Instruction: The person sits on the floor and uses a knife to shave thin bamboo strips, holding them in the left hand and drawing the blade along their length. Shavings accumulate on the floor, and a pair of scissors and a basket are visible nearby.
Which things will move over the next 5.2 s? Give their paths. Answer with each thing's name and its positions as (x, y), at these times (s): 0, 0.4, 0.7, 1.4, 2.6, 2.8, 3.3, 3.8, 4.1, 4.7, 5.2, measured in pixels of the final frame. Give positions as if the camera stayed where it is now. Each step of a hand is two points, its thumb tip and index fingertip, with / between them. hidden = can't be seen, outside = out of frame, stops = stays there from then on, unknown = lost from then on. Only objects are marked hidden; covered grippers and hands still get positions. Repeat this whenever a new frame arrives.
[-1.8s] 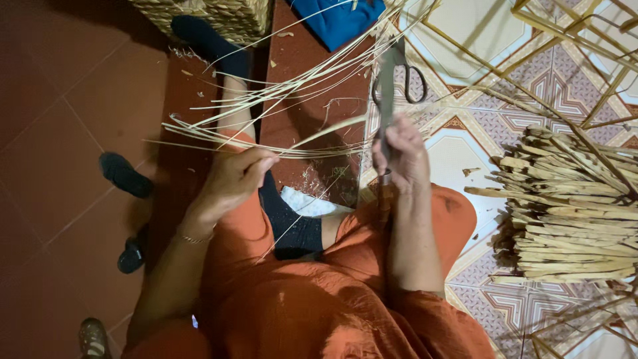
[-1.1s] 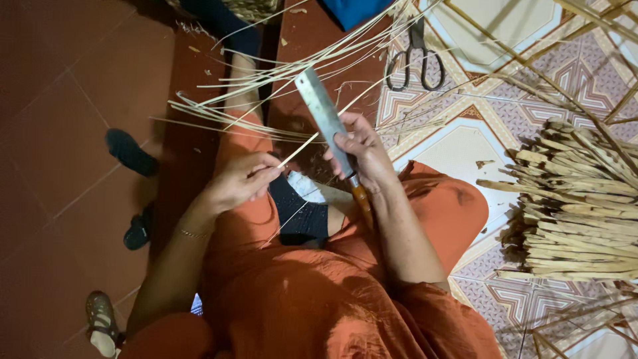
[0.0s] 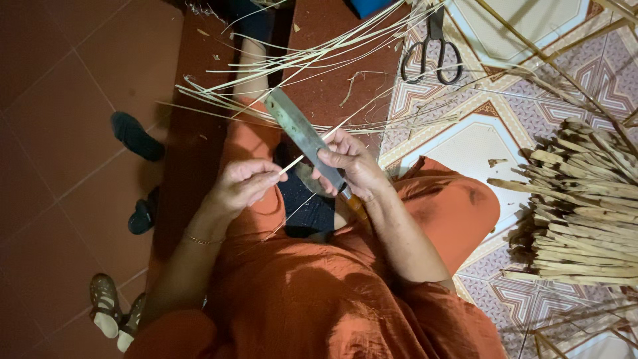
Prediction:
broad knife with wooden handle: (319, 158) (325, 154) (332, 148) (329, 148) (331, 153) (320, 161) (318, 156) (331, 148) (330, 149) (349, 133) (364, 127)
thin bamboo strip: (349, 120) (348, 120) (336, 132) (338, 127) (339, 121) (366, 106) (380, 88) (383, 98) (383, 98) (369, 111) (360, 120)
left hand: (277, 175)/(285, 179) (264, 188)/(271, 192) (253, 197)/(259, 202) (246, 204)/(255, 208) (303, 142)/(302, 140) (302, 148)/(303, 152) (299, 155)/(302, 158) (297, 156)/(300, 162) (286, 165)/(293, 170) (258, 185)/(262, 192) (252, 184)/(255, 190)
right hand: (320, 152)/(319, 146) (326, 148)/(324, 142) (333, 140)/(332, 134) (331, 140)/(331, 135) (330, 138)/(330, 132) (316, 150)/(317, 142) (319, 150)/(321, 142) (331, 142)/(332, 133) (332, 144)/(332, 136) (353, 130)/(355, 124) (366, 121)/(368, 117)

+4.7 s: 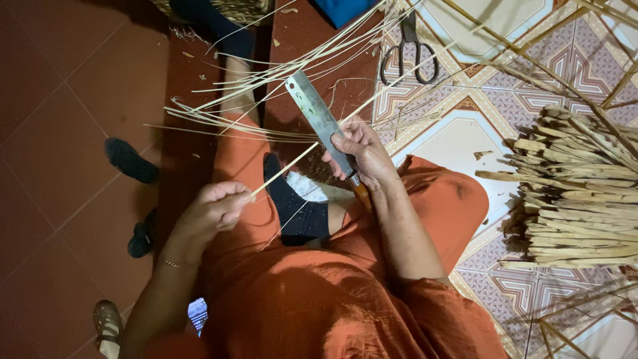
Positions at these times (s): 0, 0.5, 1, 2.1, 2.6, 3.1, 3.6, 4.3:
broad knife with wooden handle: (332, 140) (346, 132) (311, 157) (314, 155) (306, 158) (318, 150) (322, 147) (330, 144)
thin bamboo strip: (349, 117) (341, 126) (298, 152) (296, 156) (288, 160) (279, 170) (269, 178) (259, 187)
left hand: (246, 197)/(251, 204) (241, 196)/(244, 202) (295, 155)/(295, 156) (269, 174)/(269, 176) (278, 173)/(279, 171) (271, 178)/(272, 180) (262, 184)/(265, 183) (254, 191)/(257, 190)
right hand: (335, 136)/(337, 130) (347, 127)/(349, 123) (313, 149)/(315, 141) (319, 146)/(321, 138) (309, 153)/(311, 144) (325, 140)/(325, 134) (327, 141)/(328, 132) (334, 141)/(328, 138)

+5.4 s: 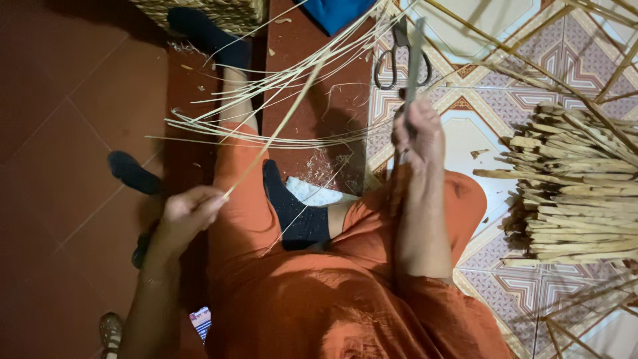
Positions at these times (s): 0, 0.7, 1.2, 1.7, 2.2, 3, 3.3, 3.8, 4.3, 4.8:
broad knife with wooden handle: (407, 115) (336, 142) (300, 171) (322, 152) (333, 144) (300, 166) (309, 161) (314, 157) (300, 166) (333, 142)
thin bamboo strip: (233, 188) (290, 161) (300, 154) (290, 167) (303, 153) (285, 173) (282, 175) (279, 173) (283, 176) (277, 179)
left hand: (219, 202)/(224, 202) (280, 172)/(283, 174) (286, 170)/(291, 170) (276, 177)/(284, 179) (250, 192)/(258, 190) (282, 175)/(289, 176) (278, 179)/(282, 182) (276, 180)/(277, 174) (284, 174)/(290, 173) (273, 187)/(276, 186)
right hand: (412, 102)/(402, 96) (336, 137)/(334, 130) (305, 164)/(302, 156) (326, 148)/(322, 142) (334, 141)/(331, 137) (305, 164)/(303, 158) (313, 157)/(311, 153) (317, 152)/(315, 144) (306, 160)/(306, 153) (335, 138)/(335, 133)

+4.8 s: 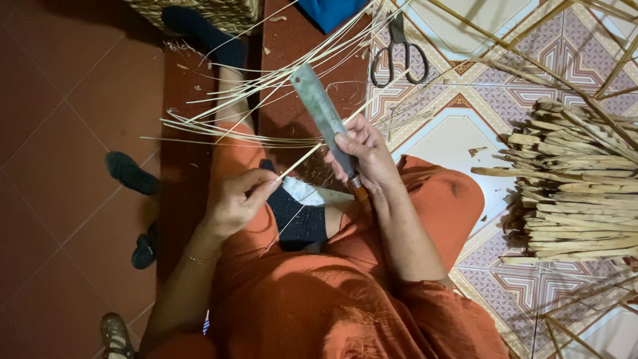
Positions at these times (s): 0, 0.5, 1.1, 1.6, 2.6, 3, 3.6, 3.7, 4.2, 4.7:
broad knife with wooden handle: (336, 140) (303, 168) (300, 170) (338, 142) (316, 154) (324, 150) (297, 173) (303, 164) (327, 148) (299, 168)
thin bamboo strip: (279, 177) (280, 178) (280, 175) (275, 175) (274, 182) (268, 186) (268, 183) (270, 188) (266, 188) (276, 183)
left hand: (275, 185)/(278, 184) (273, 183)/(281, 184) (277, 182)/(282, 179) (271, 180)/(275, 181) (270, 189)/(272, 187) (262, 195)/(266, 192) (279, 182)/(283, 177) (276, 186)/(281, 177) (272, 186)/(276, 178) (280, 176)/(286, 176)
right hand: (337, 135)/(338, 130) (307, 163)/(308, 157) (303, 166)/(302, 158) (337, 136)/(335, 127) (320, 151)/(318, 146) (328, 144)/(325, 142) (301, 170)/(301, 165) (309, 162)/(307, 157) (330, 145)/(327, 139) (305, 163)/(304, 157)

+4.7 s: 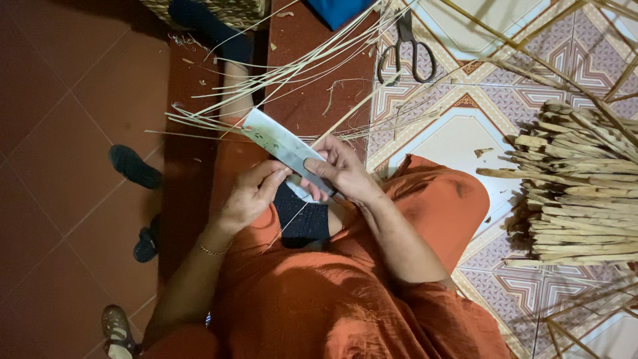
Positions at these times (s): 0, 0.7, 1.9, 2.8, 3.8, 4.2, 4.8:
broad knife with wooden handle: (303, 165) (348, 133) (301, 170) (310, 162) (344, 138) (313, 160) (311, 162)
thin bamboo strip: (279, 179) (267, 187) (266, 185) (265, 193) (254, 207) (239, 215) (252, 209)
left hand: (283, 173)/(289, 173) (267, 190)/(274, 186) (279, 175)/(282, 168) (283, 182)/(290, 169) (269, 194)/(273, 187) (274, 190)/(279, 180) (279, 186)/(284, 178)
right hand: (309, 160)/(308, 154) (352, 129)/(354, 125) (304, 166)/(300, 156) (315, 158)/(312, 147) (346, 132)/(347, 127) (314, 155)/(314, 146) (318, 158)/(317, 152)

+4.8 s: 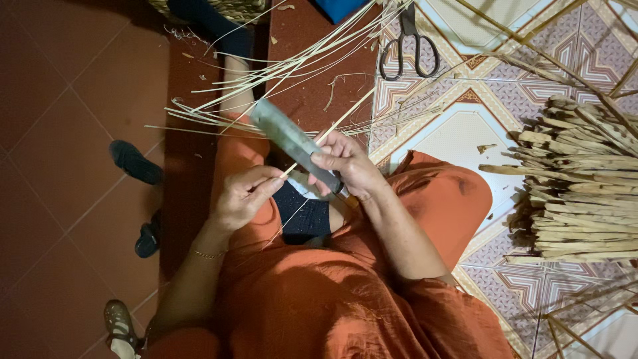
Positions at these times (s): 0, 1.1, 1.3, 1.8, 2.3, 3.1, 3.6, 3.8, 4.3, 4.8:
broad knife with wooden handle: (310, 160) (390, 107) (348, 135) (422, 102) (381, 114) (354, 148) (302, 171) (301, 168) (329, 146) (305, 162)
thin bamboo strip: (251, 206) (241, 194) (241, 192) (219, 161) (168, 132) (274, 88) (320, 124) (315, 133) (314, 153) (328, 122)
left hand: (278, 183)/(283, 175) (248, 189)/(252, 187) (262, 178)/(264, 174) (220, 165)/(219, 160) (306, 166)/(303, 151) (264, 133)/(274, 136) (285, 168)/(287, 175) (283, 175)/(289, 181) (273, 205)/(279, 209) (285, 174)/(286, 166)
right hand: (317, 155)/(316, 149) (391, 101)/(388, 101) (351, 132)/(342, 107) (426, 98)/(433, 81) (384, 103)/(384, 92) (350, 135)/(337, 101) (304, 168)/(297, 151) (305, 164)/(302, 152) (334, 143)/(334, 131) (307, 158)/(312, 146)

